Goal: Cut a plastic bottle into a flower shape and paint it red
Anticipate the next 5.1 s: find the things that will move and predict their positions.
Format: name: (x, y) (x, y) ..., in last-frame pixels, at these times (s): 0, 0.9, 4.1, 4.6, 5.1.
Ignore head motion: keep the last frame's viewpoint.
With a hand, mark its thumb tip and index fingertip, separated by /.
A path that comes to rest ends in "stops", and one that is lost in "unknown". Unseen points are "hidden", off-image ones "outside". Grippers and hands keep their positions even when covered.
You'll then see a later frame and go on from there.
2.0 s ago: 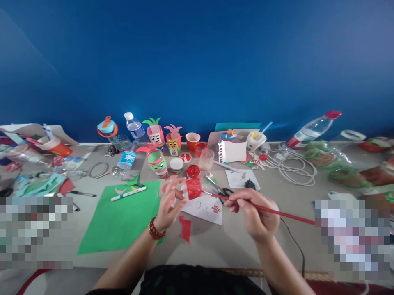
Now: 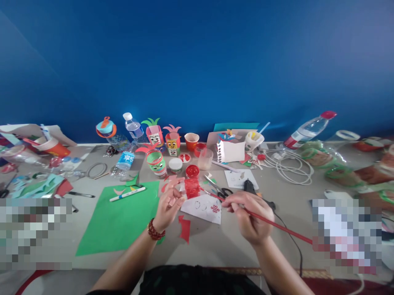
long red paintbrush: (253, 214) (253, 219) (249, 225) (248, 227) (246, 227)
right hand: (235, 204)/(227, 210) (232, 206)/(226, 212) (233, 211)/(222, 215) (231, 213)/(219, 215) (227, 212)/(217, 214)

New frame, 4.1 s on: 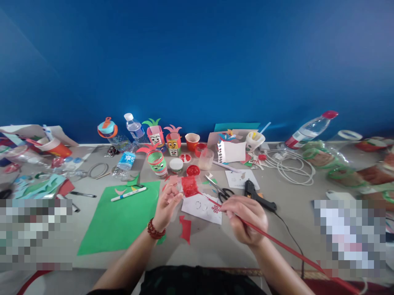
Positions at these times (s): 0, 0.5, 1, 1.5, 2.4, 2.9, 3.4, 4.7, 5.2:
long red paintbrush: (249, 225) (249, 227) (246, 226) (240, 221) (239, 222) (248, 223) (241, 223) (245, 211) (243, 211)
right hand: (233, 211)/(222, 214) (231, 212)/(220, 214) (228, 212)/(217, 213) (225, 210)/(215, 211) (223, 212)/(214, 213) (228, 211)/(219, 212) (226, 211)/(217, 213) (227, 203)/(219, 206) (225, 202)/(218, 206)

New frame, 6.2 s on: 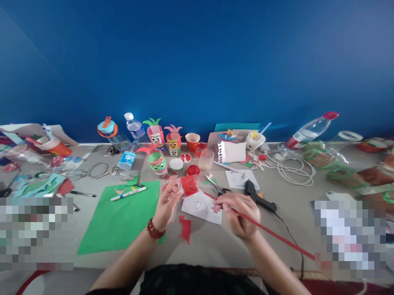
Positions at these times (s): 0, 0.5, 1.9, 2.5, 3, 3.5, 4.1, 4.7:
long red paintbrush: (244, 216) (245, 225) (242, 232) (241, 232) (241, 230) (241, 232) (239, 232) (233, 233)
left hand: (181, 191)/(177, 195) (180, 190)/(176, 194) (179, 189)/(177, 193) (178, 188)/(177, 189) (179, 188)/(178, 186) (178, 188)/(177, 184) (179, 189)/(177, 186) (178, 188)/(176, 187)
right hand: (227, 206)/(219, 207) (227, 209)/(217, 210) (227, 216)/(216, 214) (226, 215)/(215, 214) (228, 216)/(217, 216) (227, 217)/(217, 216) (225, 217)/(215, 218) (219, 218)/(208, 219)

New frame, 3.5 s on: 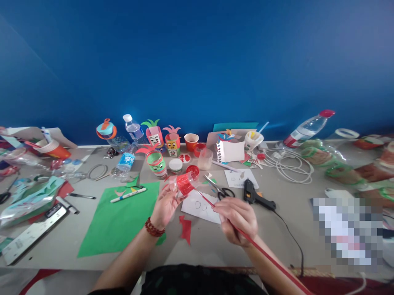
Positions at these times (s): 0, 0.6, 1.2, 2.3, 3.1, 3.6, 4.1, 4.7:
long red paintbrush: (239, 230) (237, 230) (232, 231) (241, 220) stops
left hand: (177, 188)/(176, 184) (178, 189)/(176, 186) (177, 188)/(175, 188) (181, 194)/(175, 198) unknown
right hand: (226, 215)/(215, 214) (223, 216)/(213, 216) (217, 217)/(206, 218) (224, 206)/(215, 206) (225, 209)/(216, 210) (227, 210)/(216, 211) (224, 207)/(214, 206) (225, 208)/(215, 207)

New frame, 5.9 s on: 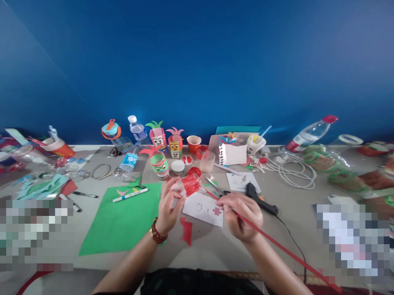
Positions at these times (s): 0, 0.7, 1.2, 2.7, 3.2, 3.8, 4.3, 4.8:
clear plastic bottle piece with red paint: (190, 186) (191, 186) (191, 186) (200, 190) (195, 192) (192, 188) stops
long red paintbrush: (245, 220) (249, 219) (247, 217) (234, 205) (225, 200) (241, 225) (234, 226) (233, 228)
left hand: (182, 197)/(181, 200) (183, 197)/(182, 201) (183, 197)/(182, 201) (183, 198)/(188, 192) (185, 196)/(187, 199) stops
right hand: (227, 204)/(217, 206) (229, 203)/(220, 206) (229, 203)/(221, 207) (217, 194)/(219, 196) (213, 196)/(212, 197) (227, 214)/(219, 209) (218, 213)/(210, 214) (217, 214)/(209, 217)

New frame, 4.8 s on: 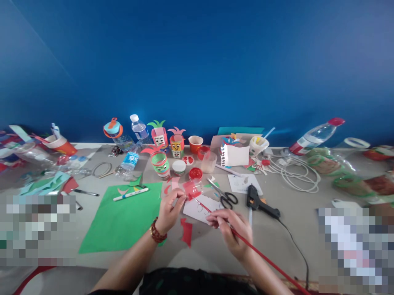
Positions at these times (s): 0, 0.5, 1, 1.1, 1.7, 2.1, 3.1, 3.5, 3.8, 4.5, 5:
clear plastic bottle piece with red paint: (193, 189) (194, 192) (196, 194) (197, 193) (196, 212) (195, 218) (183, 195) stops
long red paintbrush: (236, 232) (234, 210) (229, 204) (229, 204) (239, 210) (232, 210) (250, 224) (246, 225) (242, 224) (242, 221) (243, 221)
left hand: (185, 196)/(187, 201) (184, 195)/(187, 201) (187, 200)/(190, 203) (188, 201)/(190, 203) (182, 217)/(187, 182) (174, 235)/(191, 190) (169, 186)/(186, 179) (169, 185)/(186, 179) (170, 186)/(186, 179) stops
right hand: (219, 216)/(211, 219) (220, 196)/(215, 190) (211, 192)/(213, 191) (212, 192)/(214, 191) (214, 201)/(220, 198) (214, 207)/(220, 204) (231, 217)/(223, 218) (224, 216)/(214, 218) (219, 214)/(209, 218) (220, 211)/(211, 215) (222, 210)/(213, 215)

